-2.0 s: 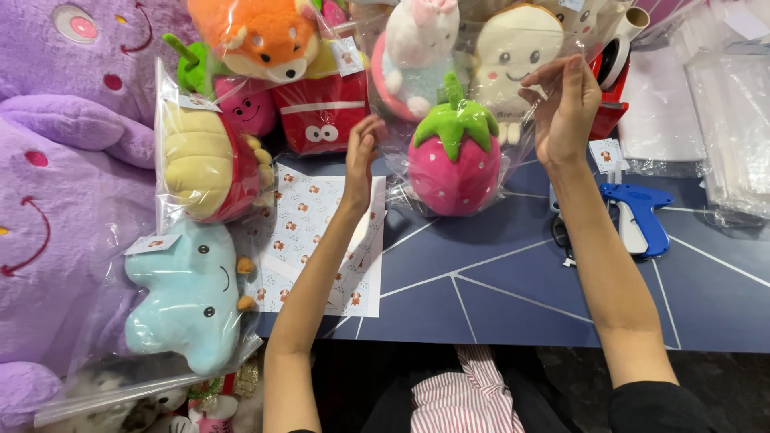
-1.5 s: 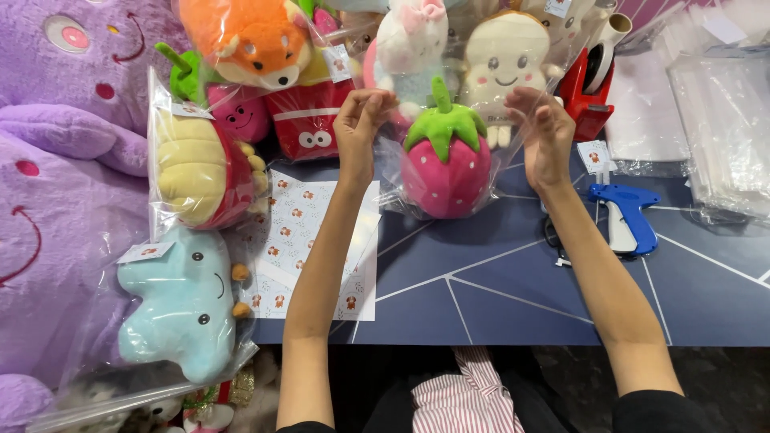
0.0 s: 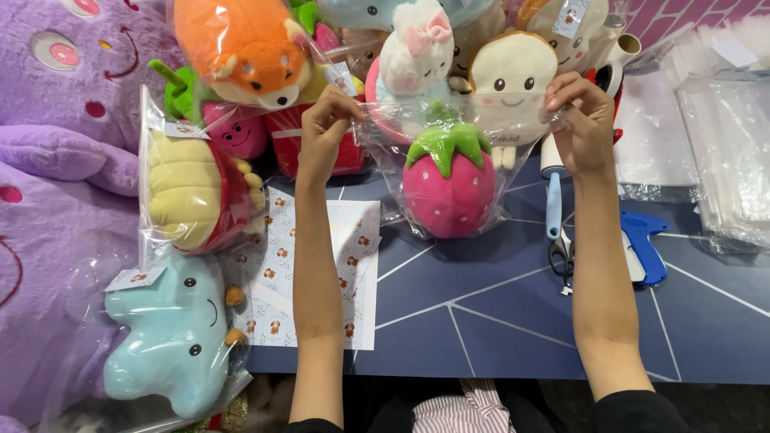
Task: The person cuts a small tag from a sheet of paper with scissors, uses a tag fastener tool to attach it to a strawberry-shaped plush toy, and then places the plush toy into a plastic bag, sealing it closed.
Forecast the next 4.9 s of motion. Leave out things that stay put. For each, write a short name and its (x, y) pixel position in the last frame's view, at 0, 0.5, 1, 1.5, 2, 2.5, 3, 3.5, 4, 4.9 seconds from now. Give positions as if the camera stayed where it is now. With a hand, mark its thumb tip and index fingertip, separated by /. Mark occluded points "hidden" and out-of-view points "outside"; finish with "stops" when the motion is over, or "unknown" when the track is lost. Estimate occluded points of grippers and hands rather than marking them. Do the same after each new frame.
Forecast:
left hand: (348, 126)/(360, 119) (347, 118)/(360, 119) (365, 124)/(365, 108) (353, 119)/(357, 108) (348, 119)/(354, 114) (353, 124)/(355, 125) (349, 128)/(358, 127) (350, 117)/(356, 114) (353, 112)/(352, 103) (356, 115)/(364, 99)
right hand: (546, 109)/(553, 105) (562, 117)/(547, 117) (539, 119)/(536, 102) (542, 107)/(545, 105) (541, 106)/(546, 106) (545, 111)/(549, 110) (546, 114)/(535, 115) (541, 118)/(533, 112) (535, 109)/(544, 99) (535, 107)/(542, 99)

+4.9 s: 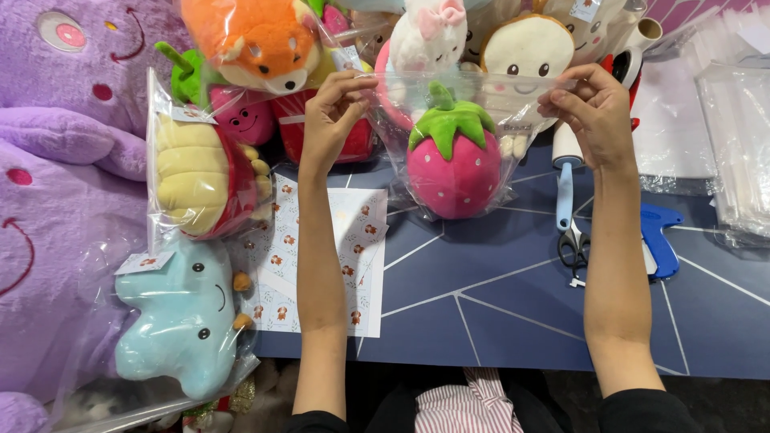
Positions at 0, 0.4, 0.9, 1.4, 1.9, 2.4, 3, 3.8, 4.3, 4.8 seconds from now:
left hand: (366, 100)/(375, 83) (362, 95)/(351, 86) (363, 101)/(359, 107) (364, 97)/(363, 106) (375, 99)/(373, 96) (370, 105)/(366, 101) (360, 117)/(368, 129) (359, 123)/(368, 119) (368, 112)/(366, 114) (376, 115)/(370, 116)
right hand: (551, 94)/(558, 85) (551, 90)/(562, 89) (554, 100)/(551, 108) (566, 104)/(549, 106) (559, 104)/(550, 103) (566, 100)/(567, 101) (567, 97)/(559, 110) (560, 94)/(553, 102) (566, 96)/(555, 105) (552, 107)/(555, 110)

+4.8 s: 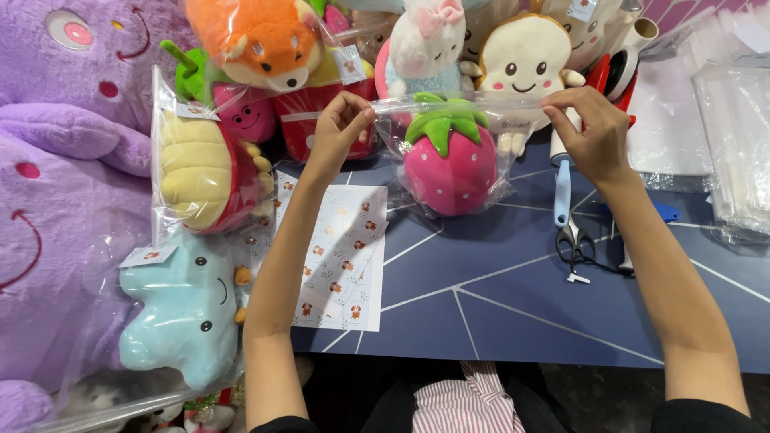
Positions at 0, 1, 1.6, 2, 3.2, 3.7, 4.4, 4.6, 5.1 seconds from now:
pink strawberry plush toy: (450, 160) (453, 160) (451, 158) (451, 158) (461, 166) (463, 161) stops
left hand: (373, 111)/(368, 112) (371, 107)/(369, 111) (370, 115)/(372, 111) (373, 116)/(371, 110) (509, 111)/(502, 85) (494, 111)/(490, 101) (480, 109)/(482, 106) stops
right hand: (546, 104)/(550, 107) (558, 89)/(554, 97) (559, 103)/(558, 106) (559, 94)/(559, 99) (560, 104)/(558, 104) (560, 98)/(556, 98) (557, 95)/(557, 88) (606, 85)/(601, 66) (620, 104)/(616, 115)

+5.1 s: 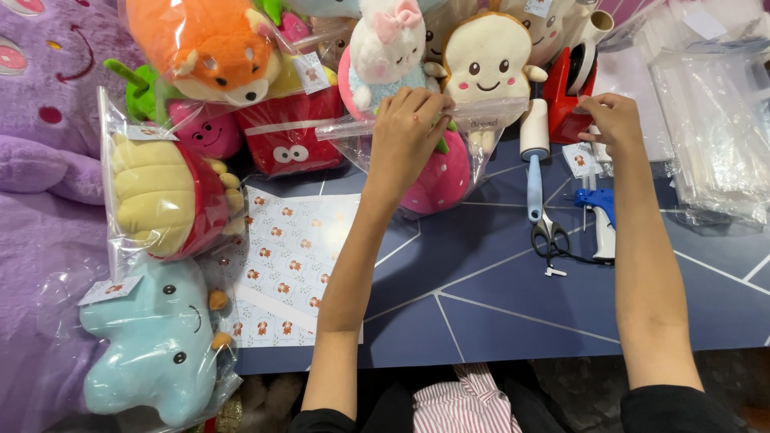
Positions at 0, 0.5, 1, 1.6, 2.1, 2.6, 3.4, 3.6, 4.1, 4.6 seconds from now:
piece of clear tape: hidden (577, 115) (604, 104) (472, 121) (459, 121) (456, 122) hidden hidden hidden hidden
left hand: (443, 115)/(444, 110) (444, 121)/(446, 110) (444, 113)/(443, 111) (443, 115)/(446, 105) (441, 116)/(445, 113) (445, 112)/(446, 110) (444, 128)/(444, 97) (380, 116)/(372, 88) (349, 141)/(341, 122) (342, 143)/(343, 151)
right hand: (582, 98)/(579, 108) (583, 113)/(586, 118) (595, 102)/(595, 107) (467, 132)/(489, 99) (462, 129)/(462, 124) (468, 134)/(454, 123) (457, 113)/(466, 116) (461, 111)/(469, 112) (466, 108)/(471, 107) (463, 107)/(469, 105)

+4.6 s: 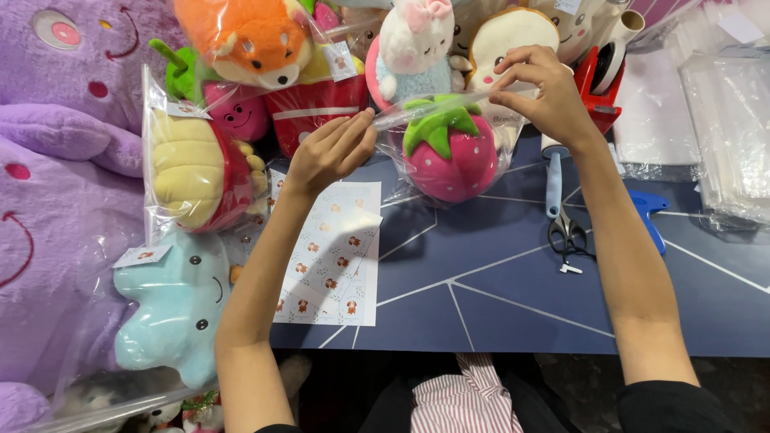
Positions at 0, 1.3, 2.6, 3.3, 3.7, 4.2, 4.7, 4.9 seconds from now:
pink strawberry plush toy: (450, 150) (448, 152) (445, 151) (444, 152) (442, 152) (442, 152) (435, 155) (433, 156)
piece of clear tape: hidden hidden hidden (600, 111) (619, 116) (514, 109) (411, 117) (407, 117)
left hand: (369, 129)/(370, 136) (365, 125)/(362, 121) (372, 119)/(373, 112) (370, 116)/(372, 112) (369, 116)/(371, 113) (370, 117)/(369, 124) stops
right hand: (489, 99)/(495, 97) (492, 99)/(495, 98) (606, 99)/(604, 108) (601, 116)/(601, 121) (615, 121)/(614, 122) (514, 108)/(517, 103) (409, 125)/(430, 106) (404, 122)/(422, 118)

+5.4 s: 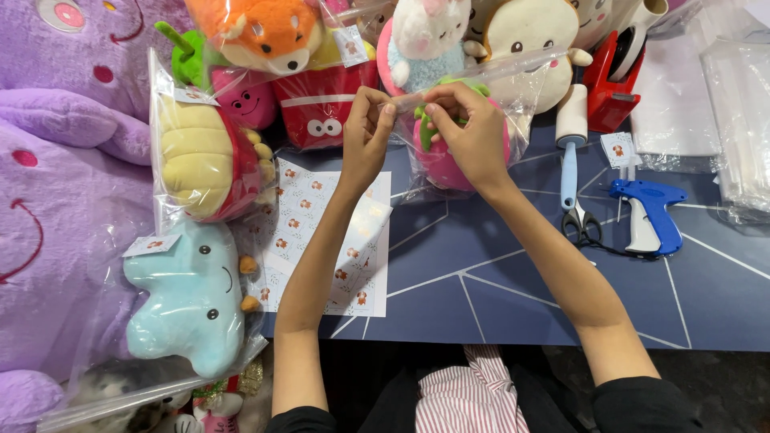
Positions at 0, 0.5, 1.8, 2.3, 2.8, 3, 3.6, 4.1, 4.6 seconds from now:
pink strawberry plush toy: (457, 142) (456, 142) (469, 151) (489, 167) (500, 151) (492, 157) (462, 142) (448, 137) (459, 134)
clear plastic bag: (463, 127) (461, 129) (473, 137) (499, 157) (514, 135) (500, 141) (469, 124) (455, 121) (466, 118)
left hand: (390, 104)/(392, 111) (392, 104)/(397, 105) (417, 121)/(430, 100) (488, 171)/(433, 100) (468, 150)/(433, 112) (482, 177)/(457, 129) (452, 167)/(413, 93) (434, 158)/(392, 90) (437, 161)/(403, 96)
right hand: (428, 105)/(423, 102) (443, 106)/(426, 103) (501, 191)/(513, 157) (549, 168)/(539, 165) (539, 156)/(537, 135) (538, 159)/(533, 137) (518, 137)/(517, 99) (492, 133)/(493, 85) (503, 142)/(498, 106)

